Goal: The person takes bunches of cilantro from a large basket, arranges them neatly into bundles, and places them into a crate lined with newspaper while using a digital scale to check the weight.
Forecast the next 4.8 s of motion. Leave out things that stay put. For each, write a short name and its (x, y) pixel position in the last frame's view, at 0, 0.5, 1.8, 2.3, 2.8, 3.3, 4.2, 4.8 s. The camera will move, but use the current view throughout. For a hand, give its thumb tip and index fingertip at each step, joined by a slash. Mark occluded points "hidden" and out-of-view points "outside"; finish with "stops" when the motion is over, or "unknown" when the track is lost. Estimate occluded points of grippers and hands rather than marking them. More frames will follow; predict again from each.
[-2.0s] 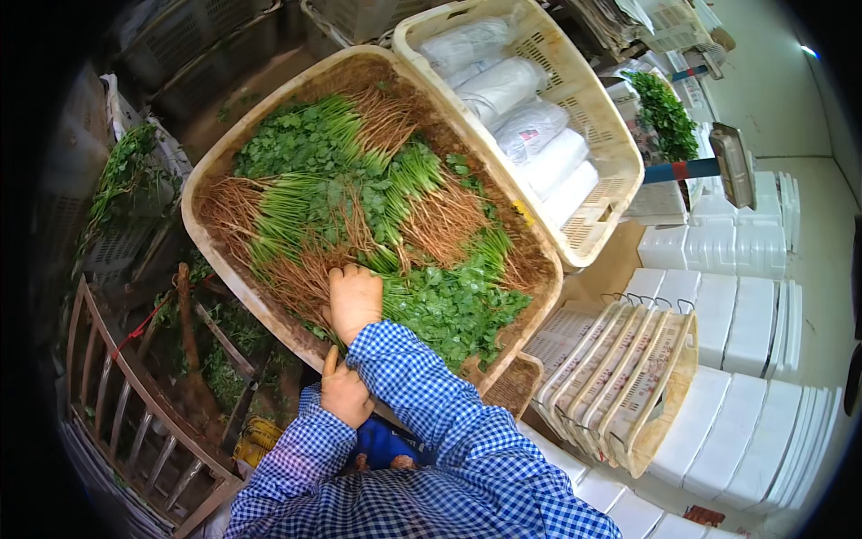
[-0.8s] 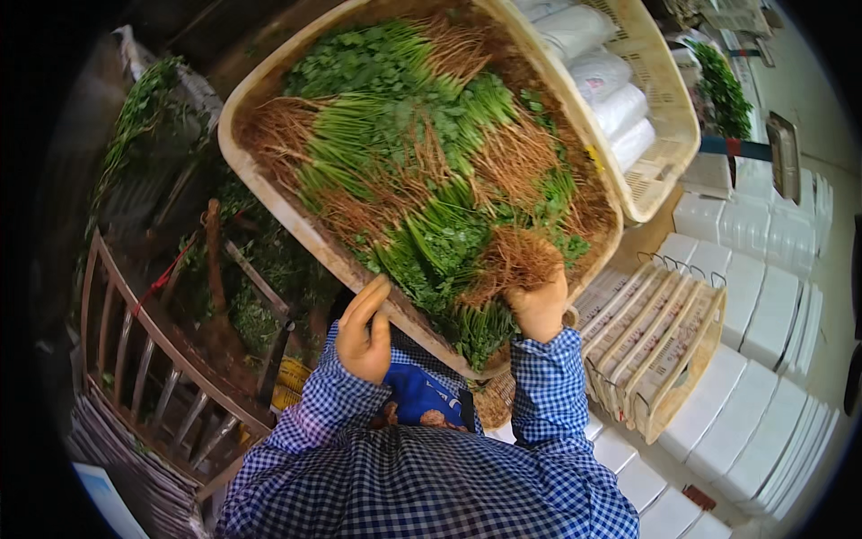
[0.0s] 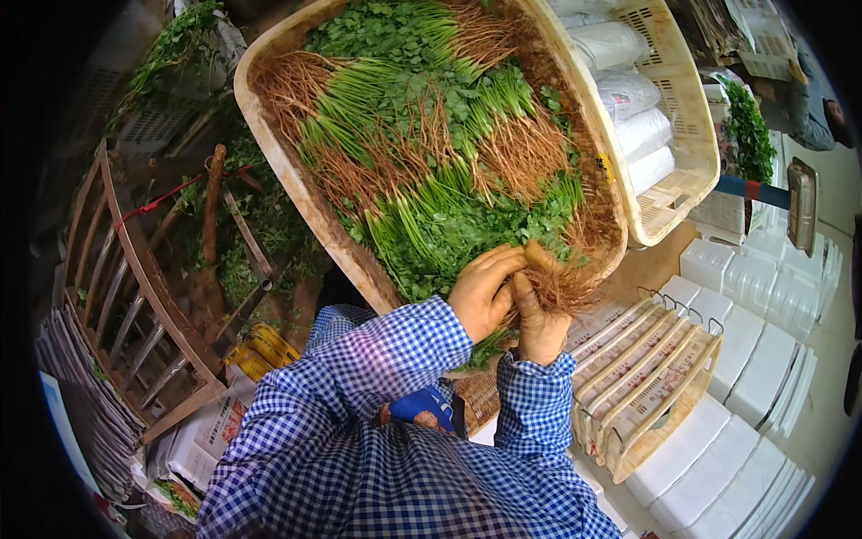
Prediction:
large bunch of cilantro with roots: (519, 303) (532, 322) (671, 365) (566, 380) (136, 460) (161, 335) (139, 337) (129, 341)
small sprig of cilantro: hidden hidden (432, 216) (208, 343) (156, 511) hidden hidden hidden
left hand: (515, 285)/(525, 254) (440, 252)/(460, 220) (377, 283)/(371, 218) (177, 386)/(170, 360) (127, 495)/(123, 481) (97, 290)/(92, 259) (129, 350)/(90, 322) (154, 344)/(118, 309)
right hand: (518, 281)/(537, 250) (596, 316)/(592, 299) (731, 399)/(728, 373) (714, 393)/(704, 367) unknown

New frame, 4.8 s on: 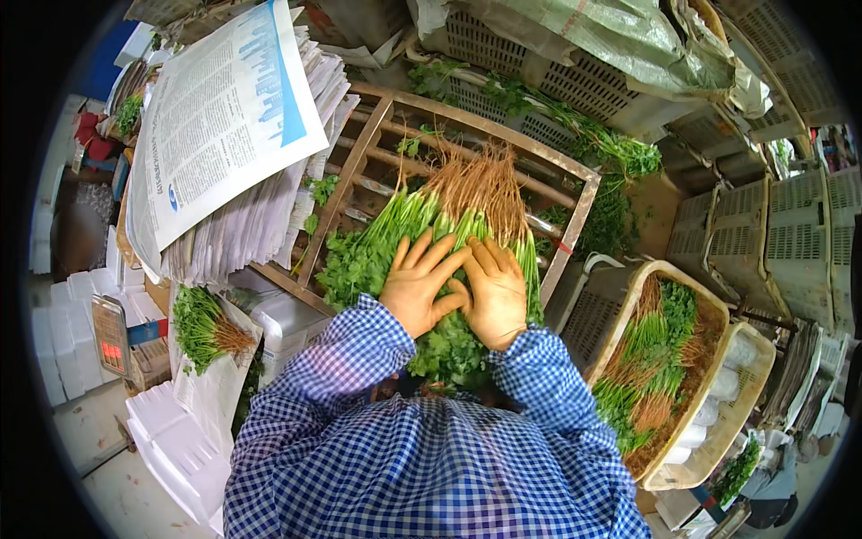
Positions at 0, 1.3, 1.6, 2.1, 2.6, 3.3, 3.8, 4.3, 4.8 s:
large bunch of cilantro with roots: (442, 263) (448, 269) (438, 265) (422, 260) (437, 275) (445, 270) (454, 284) (454, 289) (539, 240)
left hand: (465, 295)/(457, 241) (445, 320)/(448, 277) (456, 324)/(464, 284) (477, 333)/(484, 292) (425, 250)/(409, 209) (405, 193)/(392, 175) (458, 231)/(442, 197) (406, 230)/(385, 191) (315, 311)/(310, 284)
right hand: (458, 280)/(468, 244) (518, 228)/(522, 213) (487, 232)/(499, 196) (463, 229)/(465, 203) (439, 229)/(440, 197) (513, 225)/(533, 204) (477, 177)/(481, 165) (464, 198)/(472, 187) (648, 197)/(664, 185)

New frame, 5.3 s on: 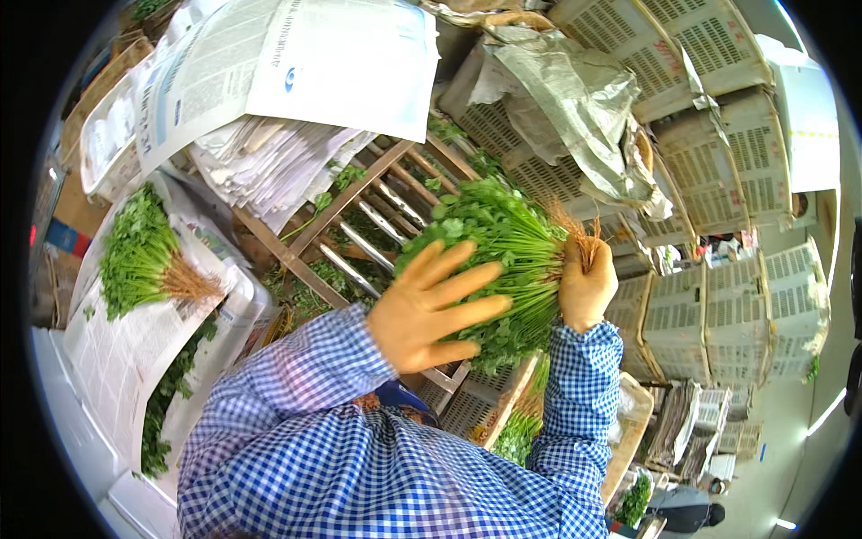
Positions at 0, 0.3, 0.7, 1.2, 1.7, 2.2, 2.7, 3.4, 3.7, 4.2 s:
large bunch of cilantro with roots: (505, 263) (512, 284) (519, 277) (115, 336) (94, 342) (131, 341) (129, 339) (128, 300) (132, 309) (116, 313)
left hand: (469, 345)/(495, 298) (422, 368)/(442, 337) (485, 434)/(497, 404) (348, 439)/(346, 386) (127, 379)/(133, 355) (143, 376)/(158, 378) (145, 375)/(157, 385) (124, 306)/(132, 309) (121, 334)/(120, 347) (82, 318)/(74, 302)
right hand: (572, 240)/(579, 241) (578, 247)/(588, 246) (615, 248)/(623, 235) unknown

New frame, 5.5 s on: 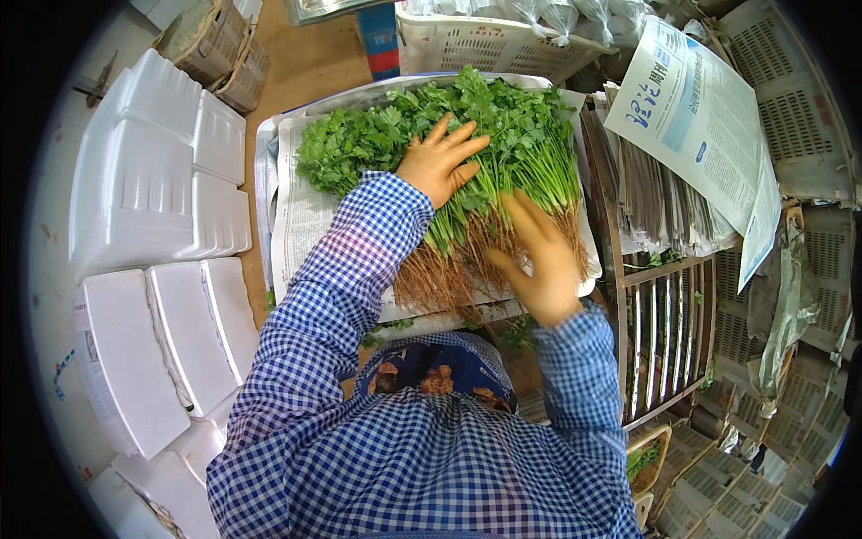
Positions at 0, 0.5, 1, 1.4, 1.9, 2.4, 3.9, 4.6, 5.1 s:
left hand: (478, 169)/(481, 139) (475, 175)/(481, 145) (462, 217)/(469, 170) (452, 205)/(466, 170) (459, 205)/(459, 154) (453, 199)/(460, 163) (450, 203)/(460, 166) (455, 202)/(480, 175) (503, 178)/(516, 156)
right hand: (500, 253)/(508, 209) (539, 331)/(542, 309) (477, 231)/(486, 241) (466, 288)/(480, 292) (460, 216)/(470, 197) (533, 296)/(534, 275) (525, 205)/(526, 214) (524, 220)/(541, 212) (546, 231)/(545, 229)

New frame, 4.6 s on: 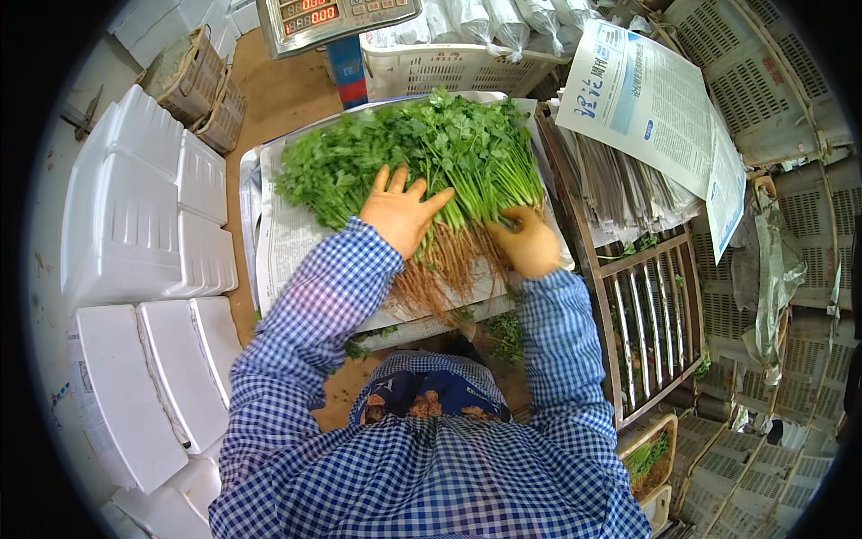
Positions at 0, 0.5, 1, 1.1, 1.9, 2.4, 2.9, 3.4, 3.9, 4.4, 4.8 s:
left hand: (427, 214)/(448, 187) (471, 190)/(482, 168) (470, 188)/(482, 164) (467, 189)/(480, 164) (468, 189)/(479, 164) (444, 168)/(459, 136) (425, 219)/(444, 197) (415, 210)/(406, 203) (415, 203)/(401, 199) (405, 199)/(398, 187) (492, 295)/(519, 283)
right hand: (494, 225)/(511, 218) (517, 235)/(517, 233) (501, 210)/(508, 198) (497, 209)/(503, 205) (492, 244)/(495, 229) (535, 340)/(546, 327) (459, 274)/(466, 262) (454, 254)/(468, 265) (438, 266)/(448, 256) (489, 405)/(497, 396) (492, 400)/(495, 398)

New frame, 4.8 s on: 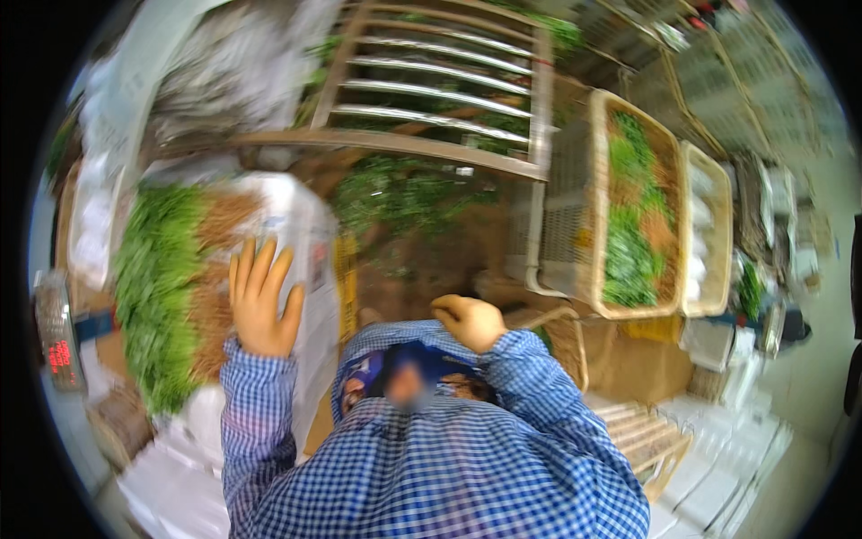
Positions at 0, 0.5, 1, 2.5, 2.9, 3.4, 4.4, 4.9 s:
bunch of cilantro with roots: hidden (591, 211) (591, 211) (587, 208) (578, 204) (579, 206) (598, 250) (605, 257)
left hand: (294, 284)/(289, 252) (474, 140)/(479, 113) (454, 136)/(456, 110) (588, 154)/(610, 151) (563, 148)/(591, 156) (566, 146)/(590, 157) (564, 141)/(590, 153) (621, 232)/(624, 228)
right hand: (438, 311)/(441, 303) (602, 256)/(608, 250) (598, 222)/(605, 220) (584, 194)/(609, 194) (574, 192)/(594, 188) (583, 200)/(590, 200) (622, 248)/(623, 245) (627, 255)/(624, 255)

